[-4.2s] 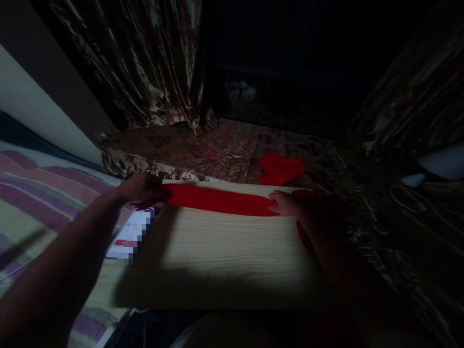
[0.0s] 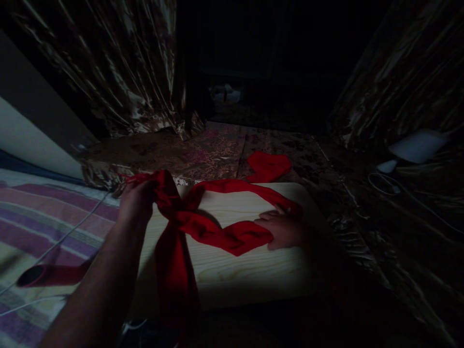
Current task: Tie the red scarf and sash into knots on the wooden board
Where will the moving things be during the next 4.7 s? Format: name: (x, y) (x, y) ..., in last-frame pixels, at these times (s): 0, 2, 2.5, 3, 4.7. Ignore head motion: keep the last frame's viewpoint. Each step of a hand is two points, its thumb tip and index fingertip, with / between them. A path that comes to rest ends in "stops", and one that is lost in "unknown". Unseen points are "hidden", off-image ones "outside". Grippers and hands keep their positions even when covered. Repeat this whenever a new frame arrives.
red fringed scarf: (203, 227) (213, 228) (217, 234) (220, 230) (217, 214)
right hand: (268, 242)/(253, 224) (253, 206)/(244, 200) (273, 224)/(269, 223) (266, 203)/(265, 201) (256, 205)/(257, 202)

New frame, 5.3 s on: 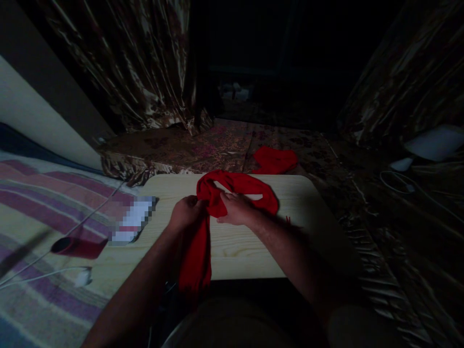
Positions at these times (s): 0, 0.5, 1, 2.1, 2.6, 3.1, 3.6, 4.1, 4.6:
red fringed scarf: (214, 196) (212, 211) (218, 214) (213, 218) (215, 216) (214, 217) (222, 220) (223, 229) (229, 231)
left hand: (203, 200)/(200, 202) (203, 216)/(202, 222) (217, 209)/(222, 209) (209, 208)/(221, 207) (210, 211)/(217, 205) (207, 209)/(219, 200) (205, 207)/(214, 196) (198, 203)/(212, 197) (208, 213)/(214, 206)
right hand: (217, 220)/(219, 197) (220, 231)/(222, 225) (220, 219)/(219, 222) (213, 257)/(199, 257) (227, 224)/(220, 217) (211, 227)/(209, 223) (224, 217)/(221, 199) (210, 229)/(210, 223) (252, 207)/(245, 200)

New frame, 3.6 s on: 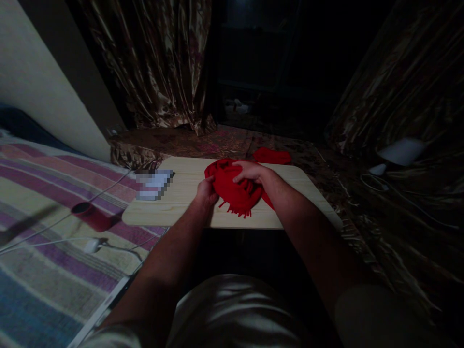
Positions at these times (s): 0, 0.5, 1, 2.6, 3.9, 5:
red fringed scarf: (231, 188) (233, 190) (234, 200) (241, 194) stops
left hand: (217, 176)/(223, 170) (213, 171)/(223, 168) (220, 180)/(224, 176) (235, 185)/(237, 176) (234, 185)/(236, 177) unknown
right hand: (234, 182)/(231, 170) (226, 180)/(225, 179) (254, 182)/(249, 177) (257, 168)/(255, 170) unknown

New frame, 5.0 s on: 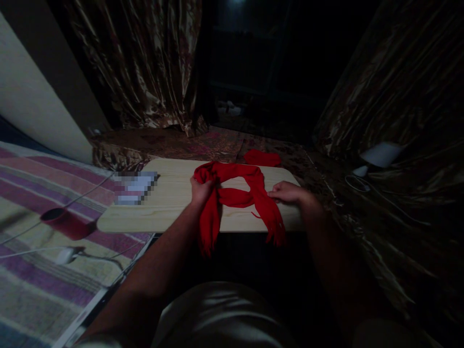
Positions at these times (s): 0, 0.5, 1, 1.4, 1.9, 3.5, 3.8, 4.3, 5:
right hand: (264, 197)/(273, 198) (233, 193)/(233, 185) (245, 203)/(233, 189) (236, 179)/(234, 175) (239, 179)/(233, 166) (262, 180)/(256, 175) (260, 204)/(245, 193) (242, 198)/(238, 187) (252, 205)/(251, 206)

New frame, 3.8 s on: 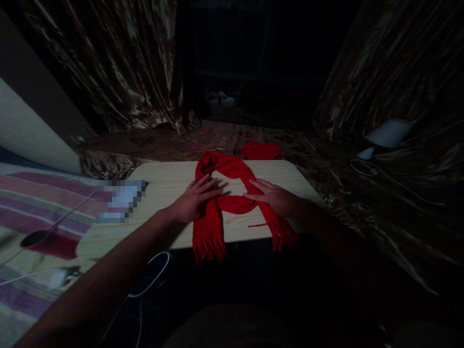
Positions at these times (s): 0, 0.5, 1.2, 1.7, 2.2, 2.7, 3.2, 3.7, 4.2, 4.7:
red fringed scarf: (233, 204) (229, 195) (231, 190) (226, 190) (226, 190) (226, 190) (226, 192) stops
left hand: (202, 208)/(223, 189) (220, 199)/(222, 187) (219, 193)/(221, 182) (180, 181)/(178, 176) (186, 185)/(187, 180) (187, 181)/(185, 176) unknown
right hand: (262, 206)/(244, 194) (242, 200)/(236, 187) (253, 207)/(252, 209) (271, 183)/(270, 182) (271, 184)/(270, 183) (270, 181)/(268, 180) (232, 168)/(237, 151) (240, 164)/(237, 161) (234, 168)/(235, 159) (250, 161)/(248, 163)

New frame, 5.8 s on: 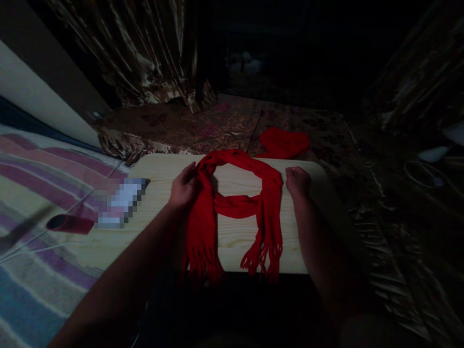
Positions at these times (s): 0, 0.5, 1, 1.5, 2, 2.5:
right hand: (288, 169)/(287, 172) (294, 186)/(291, 191) (292, 191)/(289, 198) (285, 213)/(282, 217) (283, 209)/(280, 213) (283, 209)/(280, 212)

